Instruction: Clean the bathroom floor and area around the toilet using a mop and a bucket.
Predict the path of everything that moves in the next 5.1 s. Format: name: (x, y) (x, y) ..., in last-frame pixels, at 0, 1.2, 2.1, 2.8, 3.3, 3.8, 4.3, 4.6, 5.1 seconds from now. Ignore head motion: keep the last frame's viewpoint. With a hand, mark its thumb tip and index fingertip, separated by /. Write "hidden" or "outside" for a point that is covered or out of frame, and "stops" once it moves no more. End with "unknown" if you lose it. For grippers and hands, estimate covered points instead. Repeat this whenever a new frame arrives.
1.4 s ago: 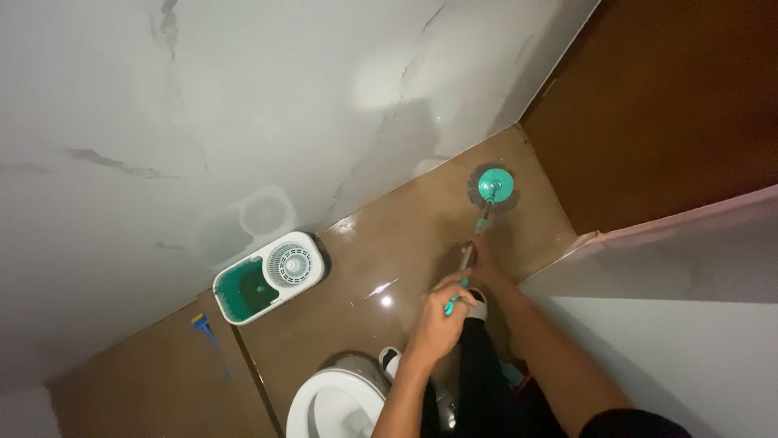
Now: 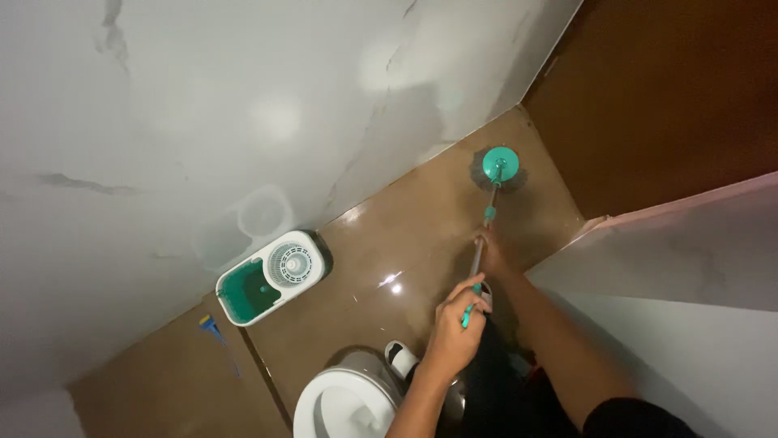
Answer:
teal spin mop: (490, 214) (509, 186) (509, 180) (501, 187) (500, 199) (494, 207) (492, 213) (490, 213) (497, 204)
left hand: (475, 311)/(482, 308) (509, 284)/(516, 281) (503, 276)/(516, 263) (490, 274)/(501, 266) (488, 283)/(486, 265) (473, 289)/(467, 274) (469, 293)/(465, 291) (470, 291)/(472, 295) (483, 279)/(480, 276)
right hand: (474, 243)/(474, 236) (492, 213)/(490, 211) (492, 214)/(491, 203) (479, 219)/(482, 207) (479, 229)/(481, 220) (475, 239)/(477, 230) (470, 249)/(470, 237) (469, 251)/(468, 238) (477, 247)/(476, 232)

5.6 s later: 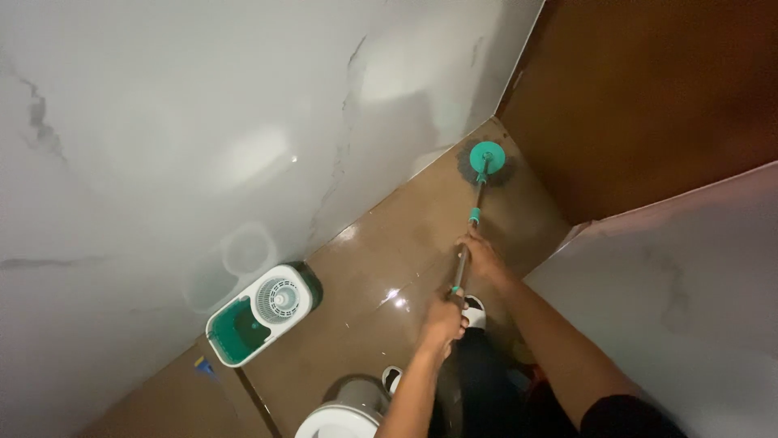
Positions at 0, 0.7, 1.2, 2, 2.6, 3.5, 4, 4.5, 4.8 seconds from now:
teal spin mop: (475, 215) (484, 209) (483, 211) (466, 240) (442, 255) (407, 278) (395, 287) (385, 291) (380, 293)
left hand: (459, 292)/(458, 287) (467, 285)/(468, 278) (464, 289)/(463, 281) (438, 326)/(436, 309) (412, 342)/(410, 326) (376, 363)/(377, 342) (361, 375)/(368, 352) (349, 381)/(355, 359) (342, 384)/(347, 362)
right hand: (467, 253)/(458, 242) (466, 251)/(463, 242) (468, 259)/(464, 245) (448, 280)/(445, 271) (428, 291)/(423, 281) (414, 320)/(405, 306) (414, 338)/(403, 323) (410, 349)/(398, 332) (409, 351)/(396, 334)

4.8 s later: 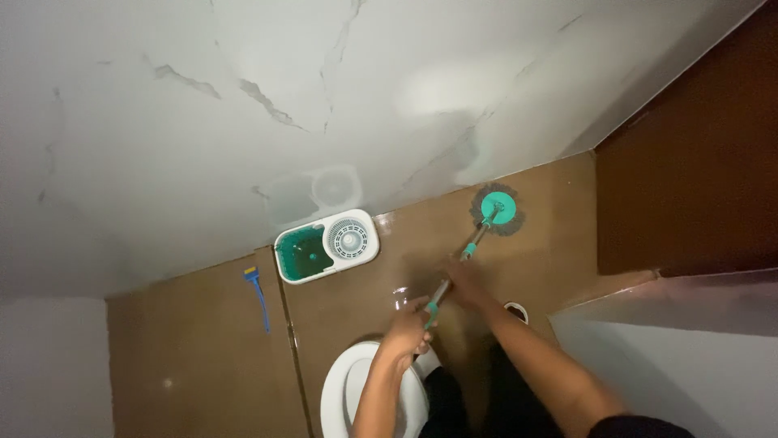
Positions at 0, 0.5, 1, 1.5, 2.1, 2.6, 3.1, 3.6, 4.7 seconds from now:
teal spin mop: (470, 249) (455, 251) (438, 259) (434, 262) (420, 264) (400, 276) (386, 301) (368, 320) (351, 342)
left hand: (427, 313)/(427, 299) (411, 318)/(413, 304) (395, 323)/(400, 311) (390, 328)/(398, 315) (377, 328)/(376, 310) (324, 330)/(337, 329) (289, 363)/(312, 394) (266, 398)/(294, 428) (280, 425)/outside
right hand: (472, 313)/(467, 293) (454, 308)/(447, 287) (420, 300)/(412, 278) (413, 300)/(403, 283) (397, 302)/(398, 294) (376, 298)/(383, 295) (362, 321)/(368, 319) (344, 348)/(355, 342) (350, 373)/(356, 362)

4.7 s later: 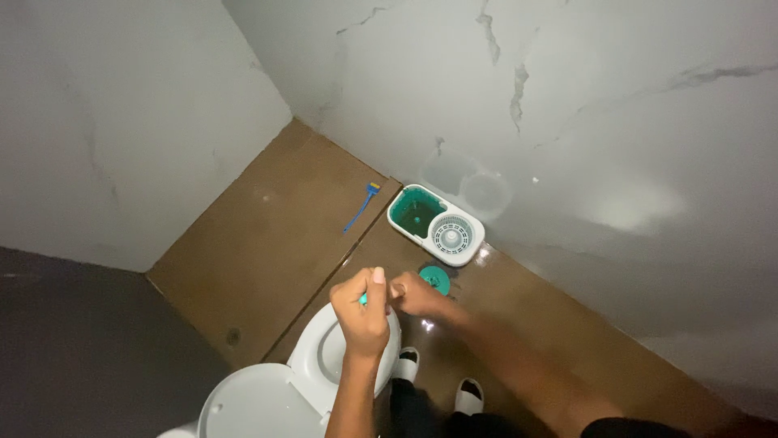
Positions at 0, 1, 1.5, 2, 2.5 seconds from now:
teal spin mop: (432, 282) (403, 301) (393, 271) (347, 252) (347, 318)
left hand: (379, 272)/(378, 302) (321, 302)/(330, 336) (295, 262)/(296, 293) (285, 249)/(286, 270) (295, 343)/(299, 359)
right hand: (389, 299)/(399, 298) (371, 320)/(373, 317) (360, 292)/(361, 288) (349, 287)/(349, 281) (343, 331)/(337, 320)

